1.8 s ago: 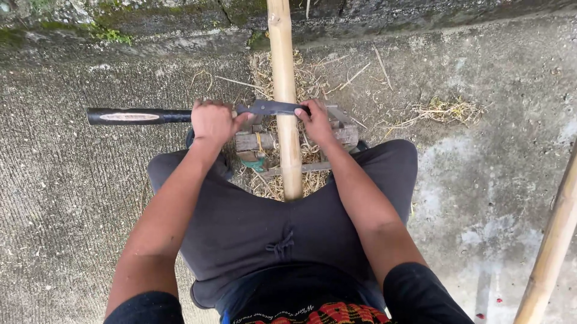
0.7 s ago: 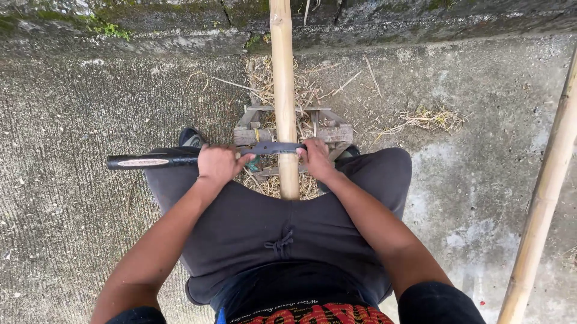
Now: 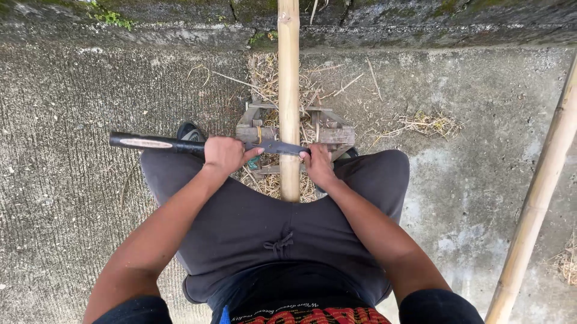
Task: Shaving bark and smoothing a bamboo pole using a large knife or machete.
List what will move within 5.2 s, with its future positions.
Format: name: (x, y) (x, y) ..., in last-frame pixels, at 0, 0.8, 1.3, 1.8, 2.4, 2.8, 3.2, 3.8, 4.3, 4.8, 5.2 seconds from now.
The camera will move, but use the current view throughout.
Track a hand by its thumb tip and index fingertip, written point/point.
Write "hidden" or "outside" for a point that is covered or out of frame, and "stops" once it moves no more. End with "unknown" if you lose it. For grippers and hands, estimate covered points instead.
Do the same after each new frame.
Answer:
large knife with long black handle: (211, 148) (212, 136) (214, 143) (213, 149) (215, 139) (214, 147) (216, 139) (218, 145) (216, 144) (218, 144) (218, 153)
left hand: (260, 152)/(233, 158) (260, 133)/(233, 143) (262, 145)/(235, 153) (261, 153)/(236, 160) (258, 137)/(234, 149) (258, 151)/(233, 159) (258, 141)/(233, 151) (259, 146)/(234, 156) (259, 146)/(234, 153) (260, 143)/(237, 154) (261, 154)/(236, 161)
right hand: (302, 154)/(308, 147) (300, 131)/(306, 126) (302, 145)/(308, 139) (301, 154)/(307, 150) (300, 133)/(306, 128) (299, 152)/(306, 146) (302, 140)/(308, 134) (302, 145)/(307, 139) (303, 149)/(309, 142) (304, 144)/(309, 138) (304, 154)/(308, 149)

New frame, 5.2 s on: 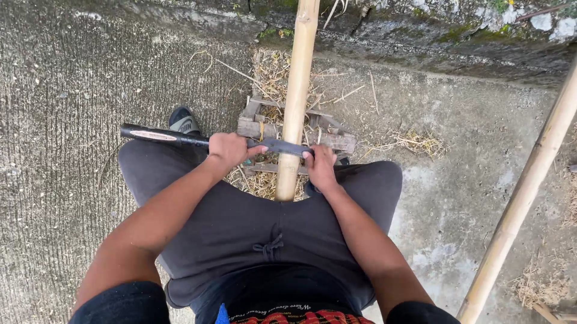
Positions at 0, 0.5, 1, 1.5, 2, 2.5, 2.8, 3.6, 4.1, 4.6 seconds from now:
large knife with long black handle: (219, 143) (212, 93) (212, 96) (210, 86) (206, 96) (202, 116) (198, 141) (209, 103) (216, 101) (209, 107)
left hand: (264, 150)/(237, 154) (275, 109)/(245, 113) (274, 110)/(242, 116) (274, 103)/(242, 109) (270, 115)/(239, 117) (267, 134)/(233, 139) (260, 161)/(231, 162) (270, 137)/(237, 131) (273, 138)/(239, 128) (269, 140)/(239, 135)
right hand: (305, 155)/(309, 151) (307, 116)/(311, 113) (312, 115)/(314, 113) (313, 114)/(318, 111) (311, 125)/(315, 122) (308, 143)/(311, 138) (301, 172)/(305, 171) (304, 152)/(308, 151) (304, 158)/(308, 160) (304, 155)/(308, 156)

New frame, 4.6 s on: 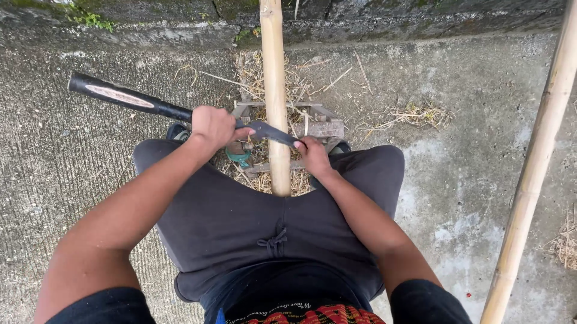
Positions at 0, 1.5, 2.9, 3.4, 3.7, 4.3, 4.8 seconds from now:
large knife with long black handle: (189, 115) (191, 109) (201, 130) (204, 136) (207, 129) (214, 120) (216, 128)
left hand: (252, 137)/(222, 137) (246, 117)/(218, 125) (247, 131)/(220, 139) (247, 132)/(221, 143) (247, 127)/(223, 140) (247, 106)/(228, 125) (246, 114)/(230, 135)
right hand: (295, 146)/(300, 146) (297, 119)/(301, 117) (300, 126)/(303, 123) (302, 130)/(308, 130) (301, 117)/(306, 114) (295, 84)/(300, 81) (292, 84)/(296, 81)

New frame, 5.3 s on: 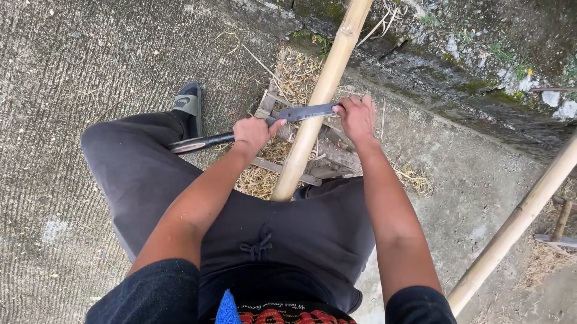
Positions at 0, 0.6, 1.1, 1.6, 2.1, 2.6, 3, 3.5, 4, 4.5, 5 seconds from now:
large knife with long black handle: (254, 131) (260, 142) (261, 142) (258, 145) (255, 149) (258, 148) (255, 158) (260, 148) (250, 124) (243, 132) (237, 135)
left hand: (283, 122)/(260, 136) (282, 134)/(262, 150) (285, 134)/(264, 146) (283, 143)/(264, 146) (281, 147)/(256, 156) (284, 146)/(259, 157) (283, 159)/(255, 167) (290, 149)/(263, 154) (290, 136)/(261, 137) (279, 144)/(251, 143) (275, 152)/(247, 148)
right hand: (333, 107)/(340, 104) (331, 115)/(336, 109) (334, 113)/(340, 109) (336, 130)/(342, 127) (332, 135)/(338, 131) (337, 138)/(343, 134) (336, 158)/(341, 155) (342, 155)/(346, 152) (339, 150)/(344, 149) (332, 160)/(338, 157) (323, 175)/(329, 174)

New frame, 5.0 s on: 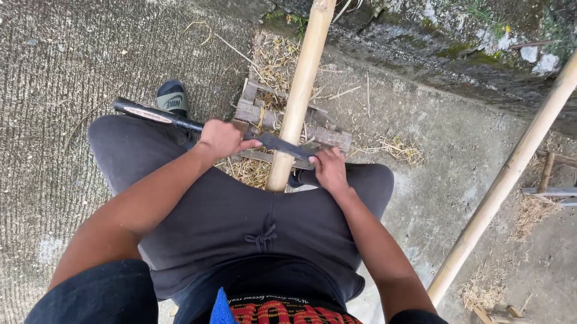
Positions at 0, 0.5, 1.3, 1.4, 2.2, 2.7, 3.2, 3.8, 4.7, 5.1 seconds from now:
large knife with long black handle: (217, 131) (224, 127) (225, 118) (229, 113) (236, 114) (238, 105) (240, 55) outside (241, 10) (232, 42)
left hand: (258, 143)/(230, 143) (264, 140)/(236, 141) (273, 137)/(243, 133) (276, 132)/(247, 129) (280, 134)/(251, 130) (281, 118)/(252, 117) (289, 64)/(259, 70) outside (296, 21)/(260, 31) (288, 57)/(252, 62)
right hand: (311, 159)/(316, 157) (317, 148)/(322, 145) (319, 152)/(325, 148) (322, 146)/(327, 143) (326, 151)/(329, 149) (324, 119)/(329, 124) (337, 52)/(338, 71) outside/(362, 0) (354, 9)/(351, 31) (343, 47)/(340, 64)

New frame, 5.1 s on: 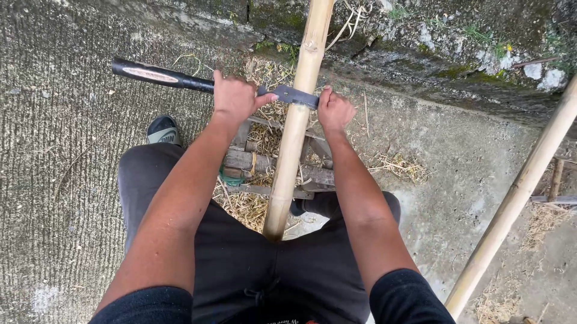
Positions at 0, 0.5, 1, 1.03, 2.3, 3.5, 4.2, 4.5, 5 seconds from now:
large knife with long black handle: (220, 87) (209, 135) (194, 177) (196, 177) (251, 155) (334, 155) (337, 154) (336, 142) (328, 129)
pale bamboo pole: (300, 108) (300, 108) (300, 108) (300, 108) (300, 108) (278, 110) (284, 104) (282, 109) (286, 117)
left hand: (276, 99)/(241, 106) (261, 147)/(229, 151) (246, 190)/(217, 192) (246, 190)/(217, 191) (285, 159)/(252, 162) (282, 165)/(265, 132) (285, 164)/(264, 129) (292, 151)/(278, 125) (296, 150)/(279, 130)
right hand: (329, 85)/(327, 100) (313, 134)/(311, 146) (298, 173)/(298, 186) (297, 173)/(298, 186) (292, 192)/(305, 181) (304, 173)/(311, 176) (308, 180)/(315, 178) (311, 170)/(318, 167) (304, 161)/(310, 160)

